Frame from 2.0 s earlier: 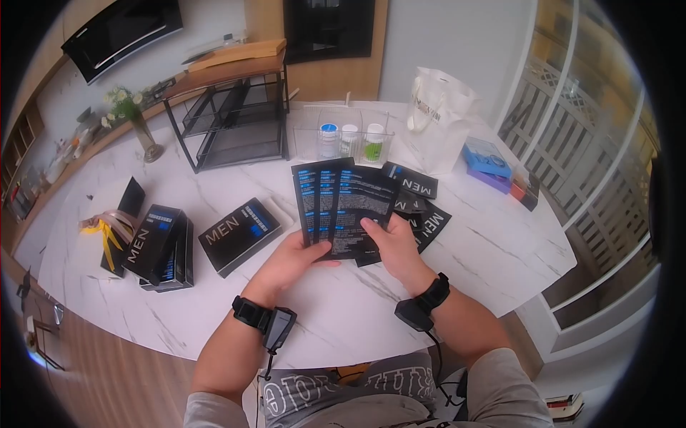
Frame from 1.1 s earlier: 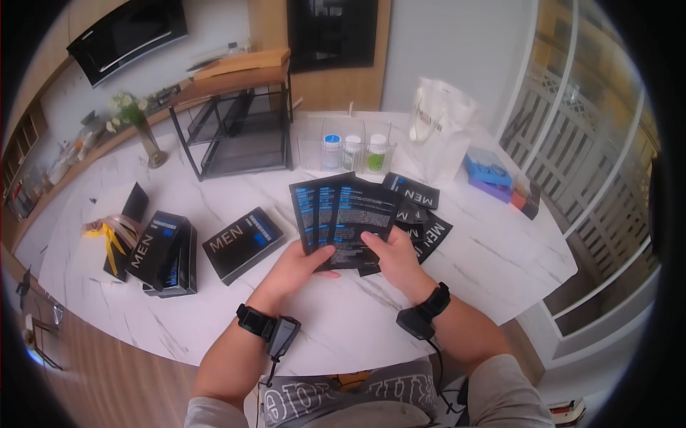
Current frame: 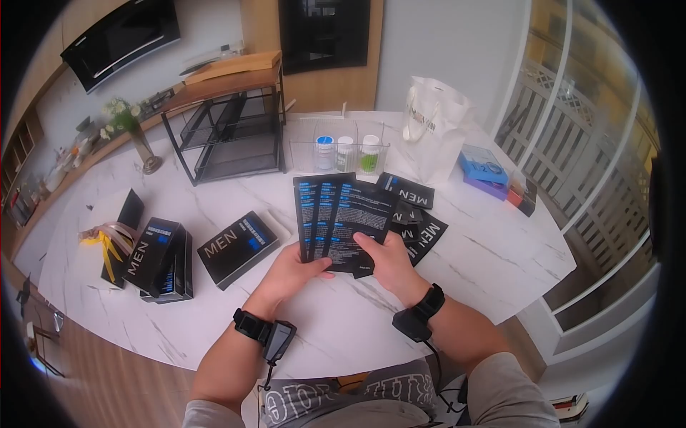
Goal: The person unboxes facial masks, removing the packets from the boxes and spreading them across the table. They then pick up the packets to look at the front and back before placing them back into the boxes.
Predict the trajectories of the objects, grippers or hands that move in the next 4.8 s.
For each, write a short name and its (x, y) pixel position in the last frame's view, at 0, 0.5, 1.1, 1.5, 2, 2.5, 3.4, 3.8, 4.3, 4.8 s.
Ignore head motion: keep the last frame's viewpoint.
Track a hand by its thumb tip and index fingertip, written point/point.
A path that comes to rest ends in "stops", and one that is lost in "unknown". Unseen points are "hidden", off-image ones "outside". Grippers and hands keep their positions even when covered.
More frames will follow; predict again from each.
left hand: (328, 262)/(334, 249) (323, 248)/(335, 245) (324, 248)/(335, 245) (326, 253)/(336, 247) stops

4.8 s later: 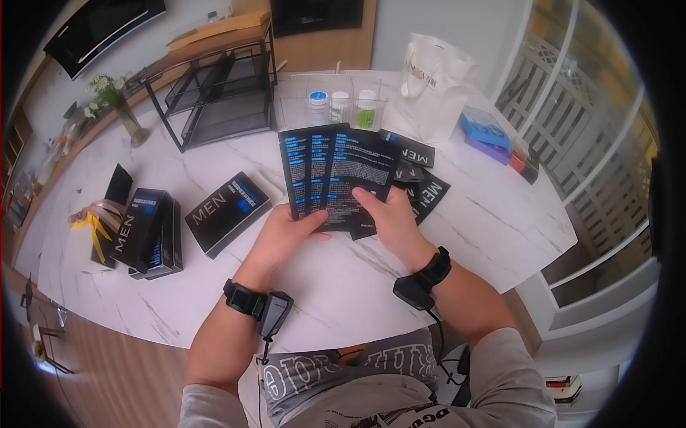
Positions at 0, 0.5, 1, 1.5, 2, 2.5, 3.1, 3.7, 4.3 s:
bunch of black mask packets: (337, 177) (336, 178) (336, 178) (338, 177) (338, 177) (338, 177) (341, 183) (355, 175) (341, 181)
left hand: (325, 213)/(331, 206) (324, 213)/(331, 206) (323, 214)/(331, 207) (324, 212)/(328, 203) (325, 213)/(330, 204) (326, 213)/(330, 203) (332, 221)/(339, 207) (335, 227)/(324, 175) (319, 206)/(328, 204)

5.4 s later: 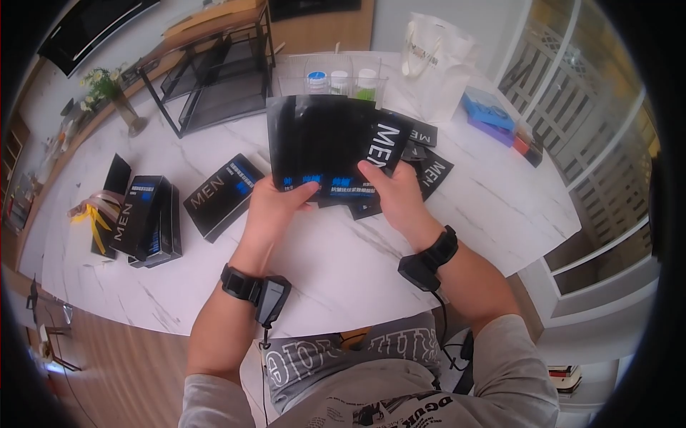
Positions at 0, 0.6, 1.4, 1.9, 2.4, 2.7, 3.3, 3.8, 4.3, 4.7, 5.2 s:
bunch of black mask packets: (334, 147) (335, 143) (346, 168) (339, 183) (343, 164) (347, 161) (379, 144) (373, 145) (367, 147) (346, 151) hidden
black MEN mask box: (225, 196) (225, 196) (225, 196) (225, 196) (225, 196) (232, 192) (301, 174) (324, 186) (315, 182) stops
left hand: (314, 184)/(311, 175) (308, 183)/(308, 171) (332, 206)/(331, 177) (326, 199)/(320, 171) (272, 201)/(260, 163) (235, 226)/(217, 177) (273, 224)/(271, 151) (301, 231)/(298, 166) (297, 224)/(291, 165) stops
right hand: (363, 163)/(358, 161) (369, 158)/(367, 154) (349, 181)/(346, 170) (339, 193)/(335, 178) (354, 172)/(352, 175) (356, 172)/(355, 177) (386, 146)/(376, 150) (376, 156)/(370, 162) (356, 169)/(352, 164) (357, 172)/(356, 166) (355, 175)/(353, 171)

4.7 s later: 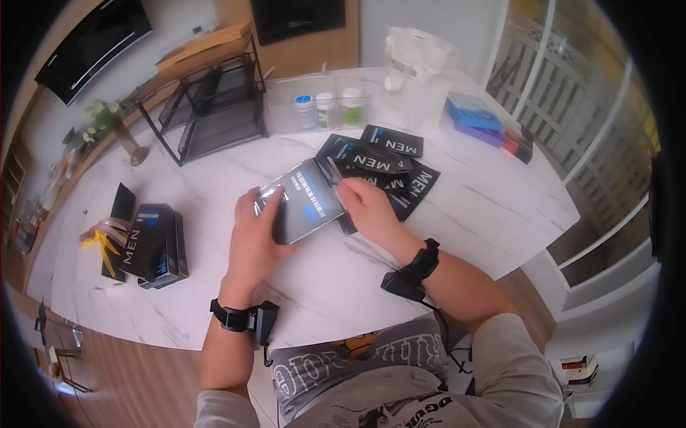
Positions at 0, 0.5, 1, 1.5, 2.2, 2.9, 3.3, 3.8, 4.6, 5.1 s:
black MEN mask box: (299, 201) (303, 201) (304, 201) (299, 199) (241, 198) (223, 222) stops
black MEN mask box: (145, 241) (145, 241) (145, 241) (145, 241) (145, 241) (145, 244) (175, 201) (292, 219) (226, 203) (218, 209)
bunch of black mask packets: (373, 166) (373, 166) (373, 166) (373, 166) (373, 166) (373, 166) (373, 166) (373, 166) (373, 166) (358, 176)
left hand: (289, 242)/(277, 188) (291, 243)/(281, 189) (291, 243)/(281, 189) (290, 243)/(277, 188) (261, 228)/(234, 192) (166, 216)/(138, 194) (182, 243)/(161, 180) (284, 262)/(300, 201) (225, 234)/(223, 184) (305, 218)/(304, 210)
right hand: (342, 189)/(341, 184) (340, 193)/(338, 189) (339, 193)/(335, 193) (337, 191)/(329, 168) (332, 201)/(323, 189) (327, 209)/(322, 213) (329, 209)/(320, 208) (327, 216)/(321, 182) (328, 213)/(321, 215) (369, 180)/(377, 161)

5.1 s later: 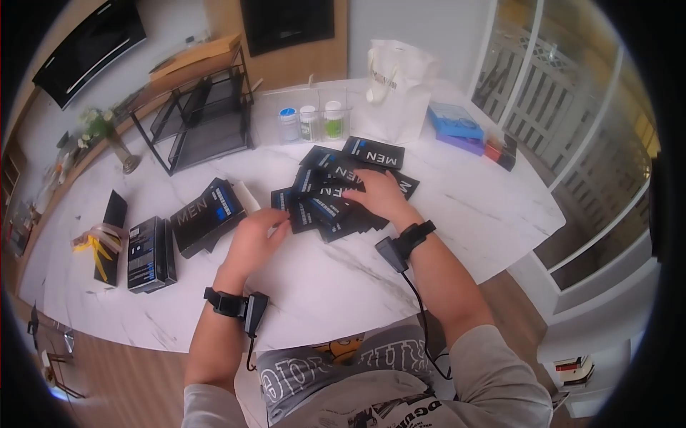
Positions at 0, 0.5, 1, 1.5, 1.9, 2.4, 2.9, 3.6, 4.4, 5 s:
bunch of black mask packets: (339, 186) (330, 184) (331, 187) (299, 206) (301, 196) (294, 186) (299, 186) (299, 183) (297, 177) (295, 175)
left hand: (286, 225)/(285, 218) (289, 232)/(290, 229) (290, 235)/(292, 230) (238, 195)/(288, 205) (274, 215)/(274, 198) (252, 205)/(256, 187) (269, 212)/(280, 205) (274, 215)/(278, 205) (274, 225)/(279, 201) (272, 214)/(281, 200)
right hand: (349, 189)/(357, 171) (350, 180)/(354, 174) (362, 183)/(359, 177) (335, 195)/(324, 187) (343, 173)/(342, 159) (314, 206)/(314, 188) (315, 204)/(317, 187) (316, 201)/(318, 185) (320, 197)/(319, 189) (321, 196)/(319, 182)

